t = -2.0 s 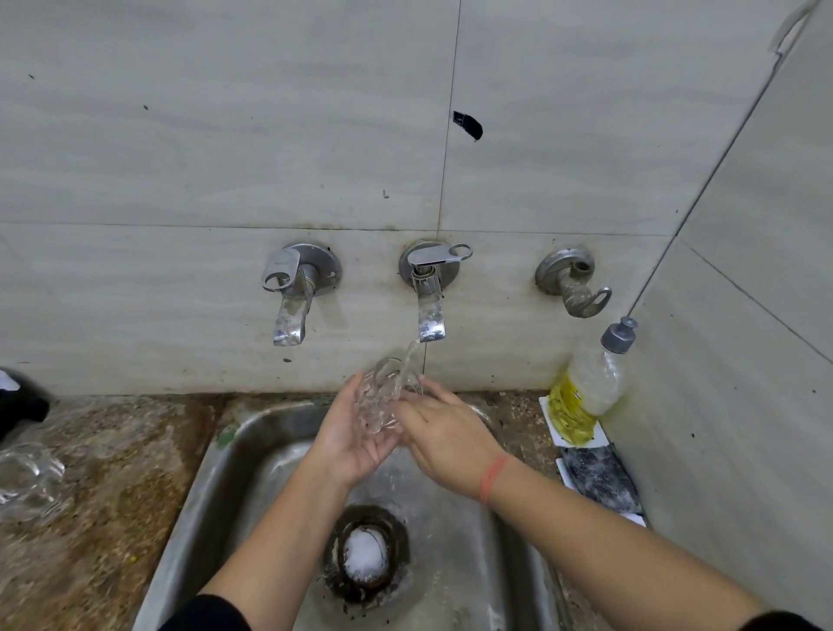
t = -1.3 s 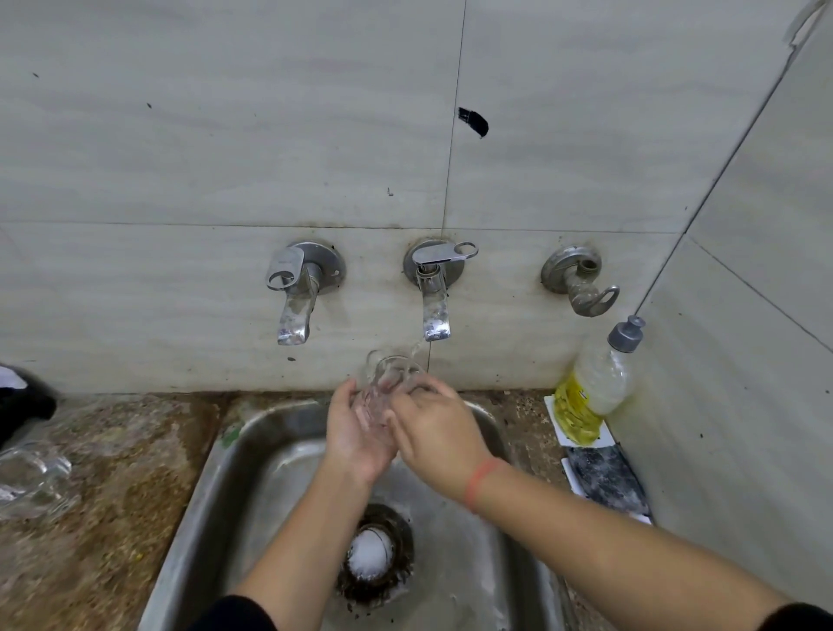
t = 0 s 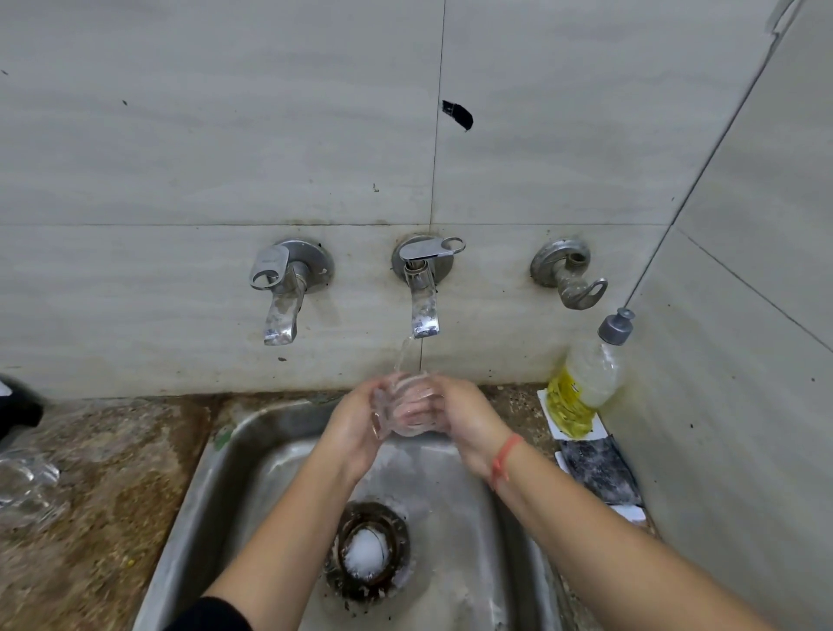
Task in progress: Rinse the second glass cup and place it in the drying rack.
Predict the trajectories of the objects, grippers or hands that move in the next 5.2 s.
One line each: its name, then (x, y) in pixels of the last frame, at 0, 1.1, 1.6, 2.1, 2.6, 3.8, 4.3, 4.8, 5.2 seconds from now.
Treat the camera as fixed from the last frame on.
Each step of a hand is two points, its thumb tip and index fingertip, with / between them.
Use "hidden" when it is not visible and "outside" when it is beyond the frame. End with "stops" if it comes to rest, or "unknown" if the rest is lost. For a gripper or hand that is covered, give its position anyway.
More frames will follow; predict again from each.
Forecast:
clear glass cup with handle: (406, 405) (353, 401) (355, 396) (370, 393) (372, 395) (391, 398) (351, 410) (373, 402) (361, 400)
left hand: (385, 382)/(412, 385) (371, 424)/(356, 378) (348, 374)/(366, 382) (361, 373)/(382, 379) (364, 371)/(387, 380) (416, 430)/(400, 370) (356, 397)/(355, 387) (365, 381)/(381, 385) (361, 393)/(379, 388)
right hand: (425, 379)/(403, 394) (382, 378)/(351, 396) (359, 397)/(346, 414) (360, 405)/(355, 414) (363, 422)/(361, 417) (416, 397)/(398, 395) (377, 388)/(362, 394) (398, 402)/(391, 390) (385, 410)/(386, 412)

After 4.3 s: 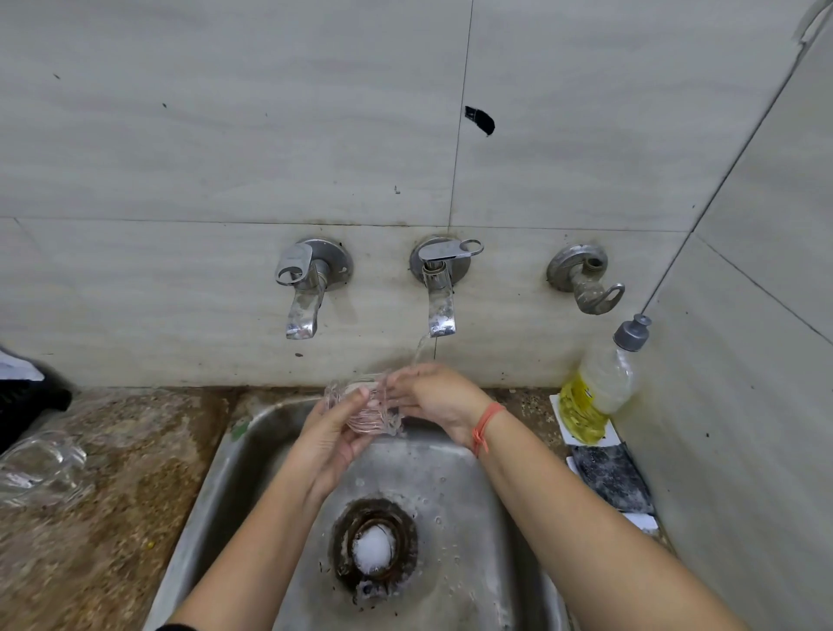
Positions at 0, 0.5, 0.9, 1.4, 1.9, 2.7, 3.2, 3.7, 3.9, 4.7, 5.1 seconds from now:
clear glass cup with handle: (366, 406) (387, 398) (376, 396) (379, 401) (409, 394) (438, 369) (407, 390) (344, 417) (329, 428) (304, 519) (263, 540)
chrome tap lever handle: (449, 248) (449, 248) (449, 248) (449, 248) (449, 248) (449, 248) (449, 252) (431, 263) stops
left hand: (372, 393)/(370, 384) (380, 378)/(395, 383) (376, 389)/(393, 385) (372, 376)/(398, 388) (419, 401)/(412, 364) (437, 334)/(455, 349) (409, 418)/(402, 377) (347, 464)/(334, 399) (337, 479)/(322, 407) (307, 611)/(299, 484) (148, 548)/(146, 533)
right hand: (392, 385)/(378, 390) (412, 399)/(406, 388) (400, 407)/(400, 409) (401, 412)/(401, 407) (433, 391)/(426, 389) (489, 316)/(481, 337) (475, 245)/(473, 259) (434, 283)/(429, 298) (429, 294)/(426, 319) (303, 530)/(317, 451) (253, 540)/(271, 460)

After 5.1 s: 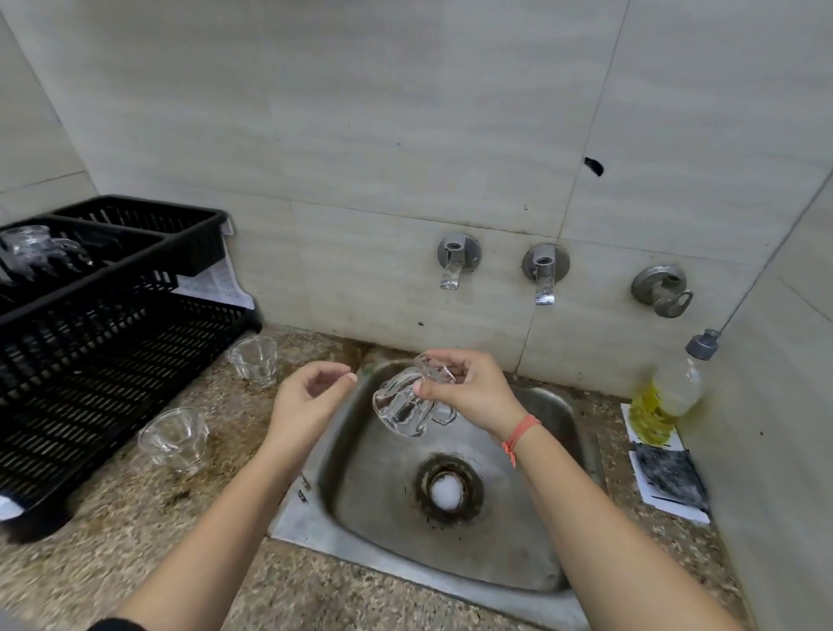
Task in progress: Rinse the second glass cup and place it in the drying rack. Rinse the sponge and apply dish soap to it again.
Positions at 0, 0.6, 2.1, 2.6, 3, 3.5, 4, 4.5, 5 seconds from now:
clear glass cup with handle: (414, 397) (72, 276) outside outside hidden hidden hidden hidden hidden
black scrub sponge: (670, 475) (670, 475) (670, 475) (670, 475) (670, 475) (653, 461) (650, 461) (643, 458) (635, 426)
left hand: (355, 380)/(353, 373) outside outside (73, 232)/(71, 231) (453, 346)/(458, 346) (572, 406)/(584, 408) (565, 409)/(575, 411) (538, 412)/(545, 417) (508, 368)/(516, 367)
right hand: (413, 389)/(423, 355) (86, 268)/(92, 227) outside (132, 243)/(124, 226) (518, 351)/(522, 340) (667, 460)/(670, 462) (663, 503)/(672, 468) (651, 477)/(691, 430) (639, 416)/(655, 428)

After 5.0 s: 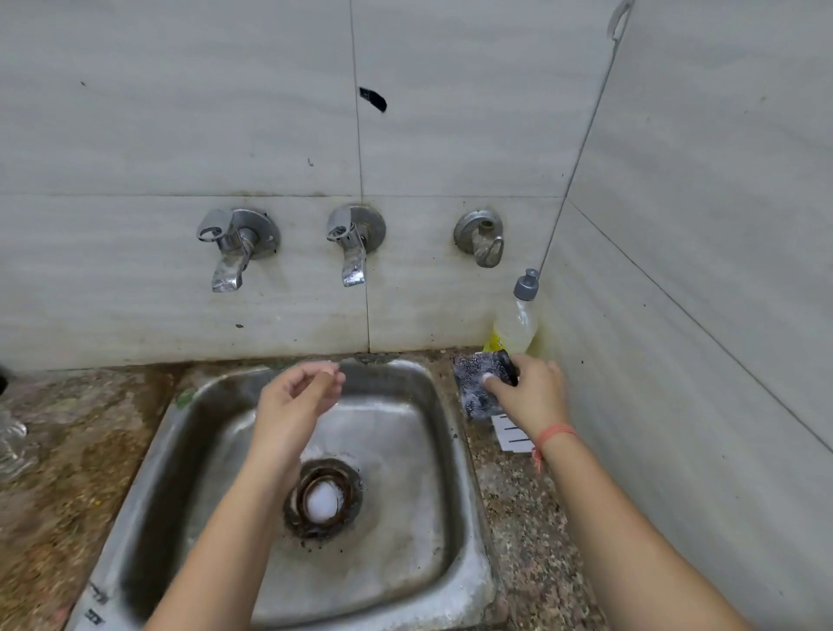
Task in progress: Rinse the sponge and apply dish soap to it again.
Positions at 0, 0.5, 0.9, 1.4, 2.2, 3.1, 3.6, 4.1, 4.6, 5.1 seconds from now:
black scrub sponge: (483, 383) (383, 326) (374, 318) (369, 328) (323, 355) (329, 343) (357, 329) (317, 321) (269, 347) (276, 344)
chrome tap lever handle: (340, 225) (341, 227) (358, 215) stops
left hand: (330, 370)/(340, 366) (339, 246)/(346, 231) (373, 226)/(365, 209) (348, 317)/(352, 327) (315, 348)/(314, 350) (320, 343)/(317, 341) (344, 338)/(340, 332) (310, 336)/(309, 334) (265, 359)/(261, 357) (275, 355)/(270, 352)
right hand: (482, 374)/(498, 383) (395, 318)/(386, 323) (385, 315)/(378, 321) (377, 320)/(370, 326) (385, 327)/(378, 333) (392, 328)/(387, 335) (410, 338)/(402, 340) (396, 347)/(389, 349) (336, 351)/(330, 351) (357, 337)/(336, 335)

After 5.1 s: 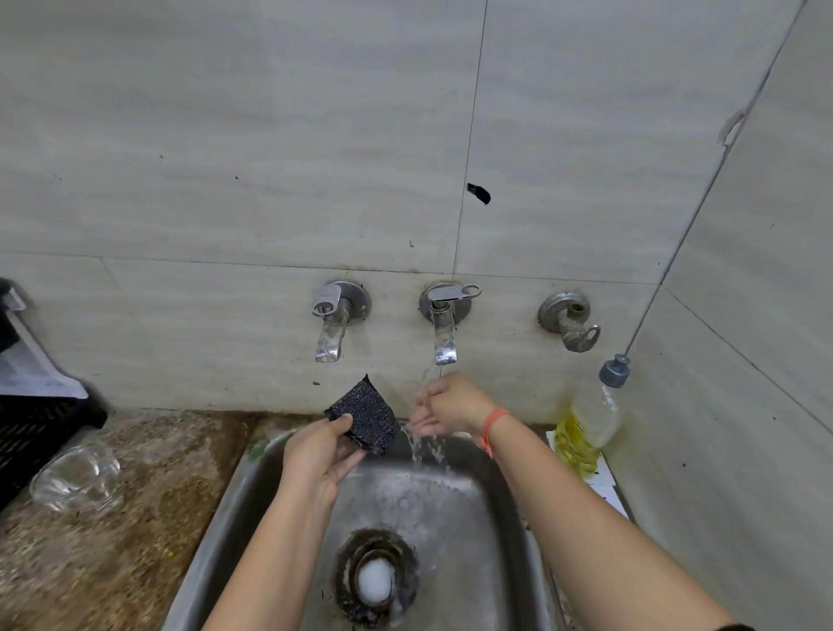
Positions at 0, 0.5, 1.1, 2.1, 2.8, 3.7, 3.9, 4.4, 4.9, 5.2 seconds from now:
black scrub sponge: (363, 415) (399, 406) (392, 415) (422, 454) (388, 506) (391, 503) (390, 495) (431, 466) (449, 429) (450, 444)
bottle of yellow dish soap: (590, 418) (590, 418) (590, 418) (594, 409) (510, 442) (494, 389) (492, 395) (571, 430) (591, 409) (590, 411)
chrome tap lever handle: (453, 293) (452, 292) (437, 304) stops
left hand: (354, 421)/(350, 418) (388, 407)/(384, 402) (381, 415)/(377, 407) (410, 451)/(410, 450) (362, 499)/(368, 508) (366, 497)/(367, 505) (364, 492)/(368, 500) (413, 465)/(415, 468) (434, 429)/(435, 428) (434, 446)/(435, 445)
right hand: (436, 411)/(415, 407) (486, 276)/(472, 299) (441, 311)/(431, 337) (561, 420)/(588, 412) (531, 467)/(504, 411) (531, 396)/(486, 359) (519, 415)/(489, 367) (546, 438)/(577, 426) (564, 413)/(603, 409) (567, 444)/(606, 441)

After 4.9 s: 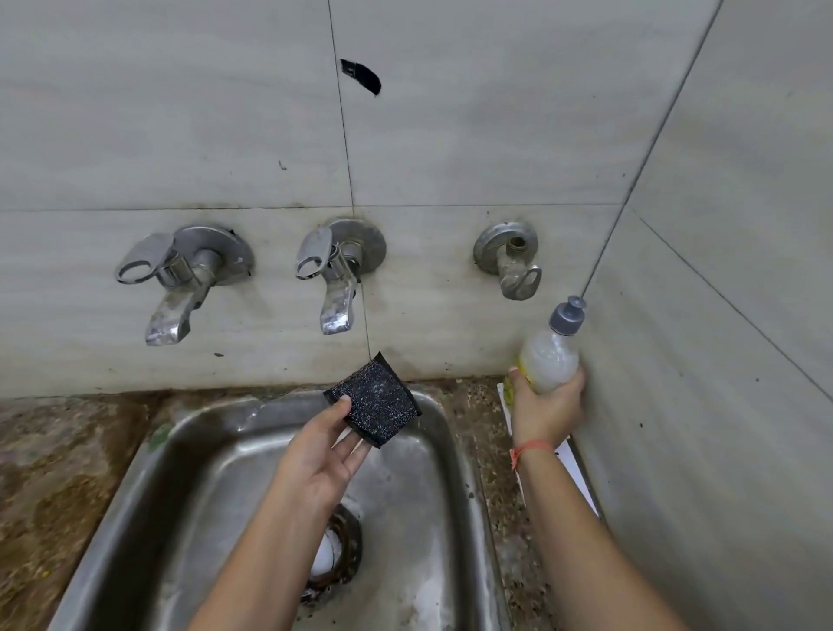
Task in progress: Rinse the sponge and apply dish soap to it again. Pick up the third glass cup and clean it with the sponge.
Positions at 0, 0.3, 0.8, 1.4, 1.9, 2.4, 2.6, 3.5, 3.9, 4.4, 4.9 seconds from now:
black scrub sponge: (374, 399) (373, 419) (291, 546) outside outside (58, 576) (224, 554) (324, 505) (241, 581) (222, 583) (278, 518)
left hand: (355, 402)/(356, 400) (354, 422)/(354, 422) (257, 528)/(261, 530) outside outside outside (92, 591)/(73, 526) (263, 572)/(290, 554) (155, 513)/(226, 535) (212, 510)/(214, 524) (225, 482)/(220, 484)
right hand: (513, 367)/(557, 358) (514, 403)/(559, 395) (282, 510)/(282, 513) outside outside (54, 577)/(50, 569) (212, 553)/(212, 542) (318, 520)/(324, 482) (193, 601)/(202, 588) (157, 599)/(179, 576) (245, 480)/(240, 501)

